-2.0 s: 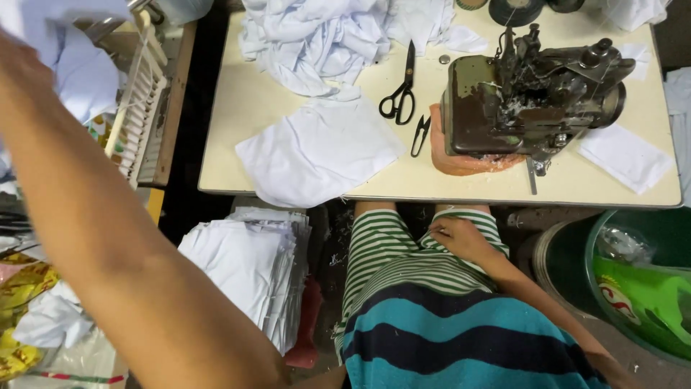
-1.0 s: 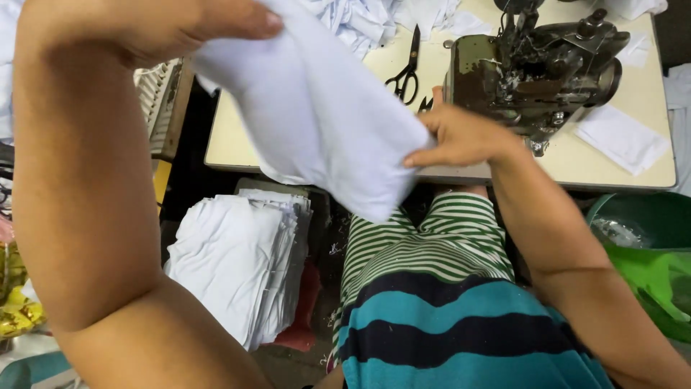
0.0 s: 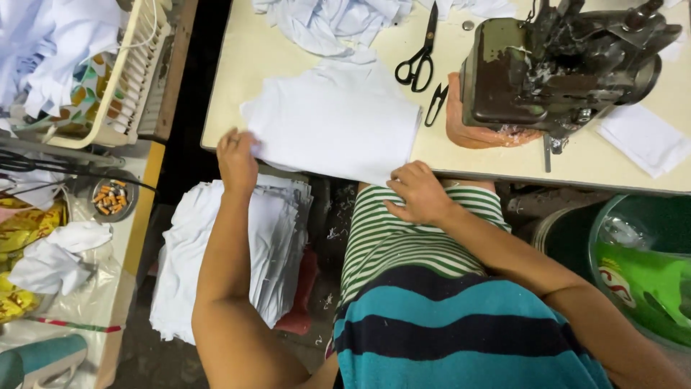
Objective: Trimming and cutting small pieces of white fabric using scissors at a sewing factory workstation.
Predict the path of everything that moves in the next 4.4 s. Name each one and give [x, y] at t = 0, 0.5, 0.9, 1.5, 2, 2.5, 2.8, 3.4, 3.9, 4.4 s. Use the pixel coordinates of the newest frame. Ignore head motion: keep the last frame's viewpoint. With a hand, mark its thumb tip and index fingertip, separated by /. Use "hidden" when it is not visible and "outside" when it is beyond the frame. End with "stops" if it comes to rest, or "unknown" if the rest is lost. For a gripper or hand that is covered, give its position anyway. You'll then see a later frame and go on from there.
stack of folded white fabric pieces: [333, 124] [345, 133] [352, 136] [351, 134] [320, 119] [338, 108] [332, 109] [331, 108] [335, 109] [338, 111]
left hand: [246, 145]/[253, 144] [362, 105]/[366, 85] [360, 110]/[368, 100] [340, 120]/[354, 103] [238, 71]/[260, 60] [269, 135]/[264, 127] [329, 158]/[313, 154] [320, 141]/[313, 138] [326, 167]/[314, 167] [326, 158]/[322, 168]
right hand: [382, 200]/[387, 185] [395, 117]/[403, 101] [400, 125]/[405, 111] [386, 127]/[379, 110] [372, 131]/[370, 114] [379, 181]/[367, 167] [389, 163]/[390, 139] [378, 176]/[395, 132] [420, 164]/[416, 136] [415, 148]/[410, 144]

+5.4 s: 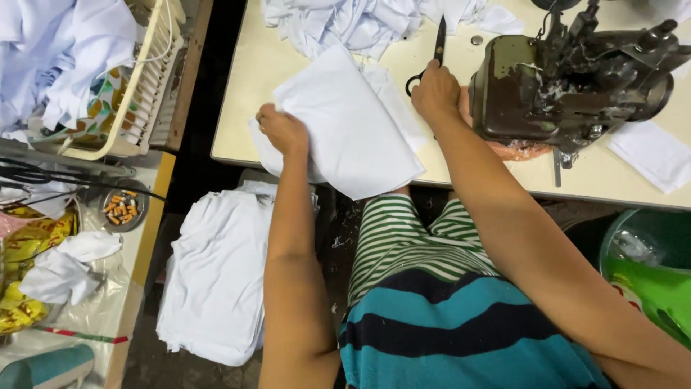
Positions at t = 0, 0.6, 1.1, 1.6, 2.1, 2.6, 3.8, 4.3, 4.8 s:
stack of folded white fabric pieces: [345, 121] [337, 118] [353, 114] [366, 114] [367, 112] [366, 112] [372, 113] [370, 114] [370, 119]
left hand: [281, 116]/[274, 108] [296, 100]/[285, 95] [338, 111]/[330, 93] [361, 122]/[337, 99] [364, 119]/[348, 102] [364, 122]/[350, 106] [372, 118]/[357, 107] [364, 124]/[353, 104] [352, 111]/[350, 104]
right hand: [425, 87]/[431, 77] [357, 129]/[358, 123] [352, 107]/[359, 89] [369, 114]/[368, 101] [369, 114]/[369, 99] [362, 117]/[367, 99] [379, 105]/[376, 102] [374, 110]/[373, 106] [373, 107]/[371, 107]

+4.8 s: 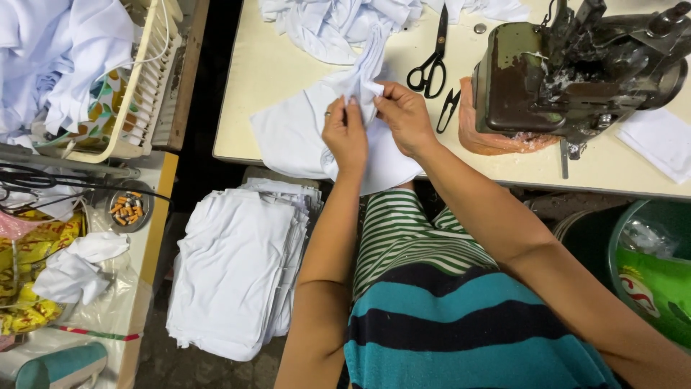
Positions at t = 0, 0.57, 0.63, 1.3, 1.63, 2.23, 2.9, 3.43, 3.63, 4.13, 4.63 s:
stack of folded white fabric pieces: [371, 108] [333, 118] [326, 117] [323, 121] [335, 121] [351, 125] [356, 125] [349, 133] [346, 132] stops
long white fabric piece: hidden hidden hidden [370, 195] [523, 218] [564, 242] [531, 247] [489, 220] stops
left hand: [353, 101]/[350, 94] [193, 85]/[205, 90] [187, 82]/[195, 97] [381, 172]/[384, 164] [262, 111]/[244, 118] [348, 104]/[349, 101] [328, 132]/[314, 119] [300, 146]/[291, 154] [288, 139]/[283, 138] [321, 177]/[313, 167] [371, 160]/[357, 156]
right hand: [375, 96]/[372, 96] [449, 40]/[446, 31] [437, 42]/[435, 37] [386, 158]/[379, 164] [645, 189]/[665, 193] [641, 223]/[634, 226] [567, 211]/[544, 205] [398, 176]/[390, 157] [395, 182]/[391, 157] [382, 168]/[385, 160] [386, 161]/[389, 169]

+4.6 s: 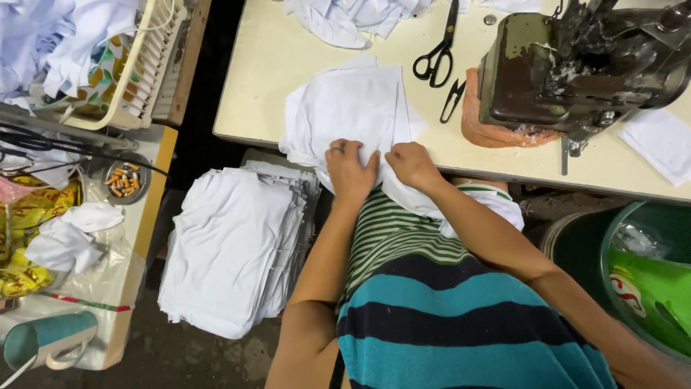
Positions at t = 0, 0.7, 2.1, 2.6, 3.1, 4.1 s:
stack of folded white fabric pieces: [345, 117] [347, 121] hidden [75, 24] stops
long white fabric piece: [480, 211] [480, 211] [463, 213] [435, 173] [484, 185] [432, 208]
left hand: [373, 152]/[359, 147] [289, 101]/[276, 98] unknown
right hand: [387, 154]/[390, 163] [391, 153]/[393, 161] [462, 192]/[448, 189] [448, 120]/[451, 104] [467, 113]/[481, 81] [542, 161]/[533, 149]

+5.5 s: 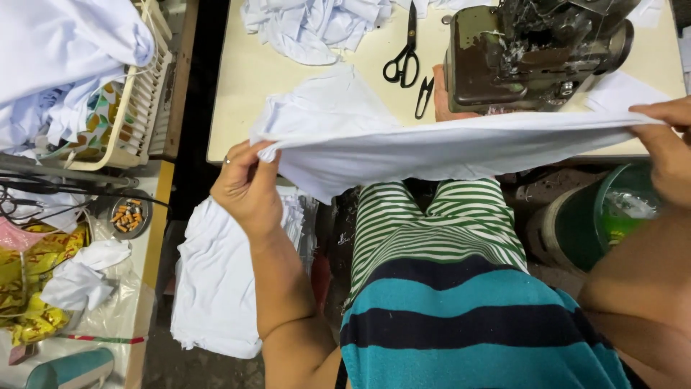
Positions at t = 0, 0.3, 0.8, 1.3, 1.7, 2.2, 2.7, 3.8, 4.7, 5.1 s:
long white fabric piece: [443, 149] [434, 173] [407, 128] [369, 175] [357, 190] [334, 107] [327, 105] [325, 104] [329, 109] [330, 109]
black tailor scissors: [407, 54] [407, 54] [407, 54] [407, 54] [407, 54] [407, 54] [407, 54] [417, 99] [427, 202] [412, 186]
left hand: [276, 149]/[266, 143] [255, 161]/[241, 161] [384, 140]/[380, 112] [322, 155]/[318, 144] [300, 201]/[298, 197] [245, 71]/[225, 63] [351, 147]/[330, 132] [389, 163]/[377, 145] [373, 146]/[376, 149] [375, 148]/[379, 152]
right hand: [639, 118]/[634, 109] [622, 143]/[623, 145] [410, 128]/[386, 124] [435, 172]/[437, 157] [449, 187]/[427, 177] [362, 57]/[379, 40] [353, 155]/[360, 117] [405, 106]/[416, 111] [449, 190]/[432, 229] [424, 178]/[408, 212]

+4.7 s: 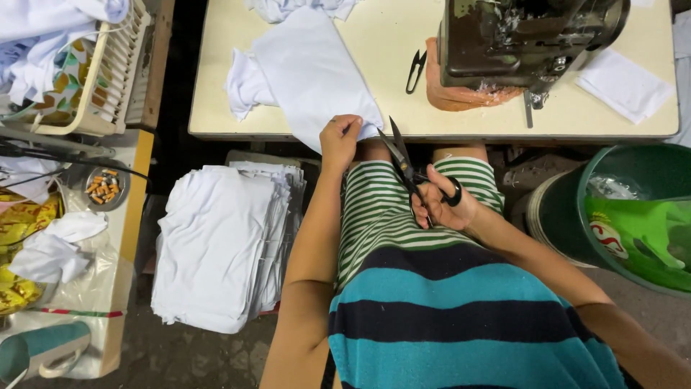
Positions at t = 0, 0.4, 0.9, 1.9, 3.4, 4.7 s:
long white fabric piece: [315, 78] [316, 78] [313, 79] [317, 81] [335, 95] [333, 98]
black tailor scissors: [410, 175] [397, 159] [394, 156] [395, 149] [400, 146] [382, 100]
left hand: [359, 119]/[362, 122] [361, 120]/[365, 125] [374, 132]/[356, 98] [367, 126]/[369, 101] [381, 167]/[378, 128] [363, 164]/[358, 139]
right hand: [432, 164]/[415, 203] [409, 152]/[392, 186] [411, 151]/[394, 182] [412, 146]/[395, 179] [413, 136]/[399, 165] [397, 88]/[389, 120]

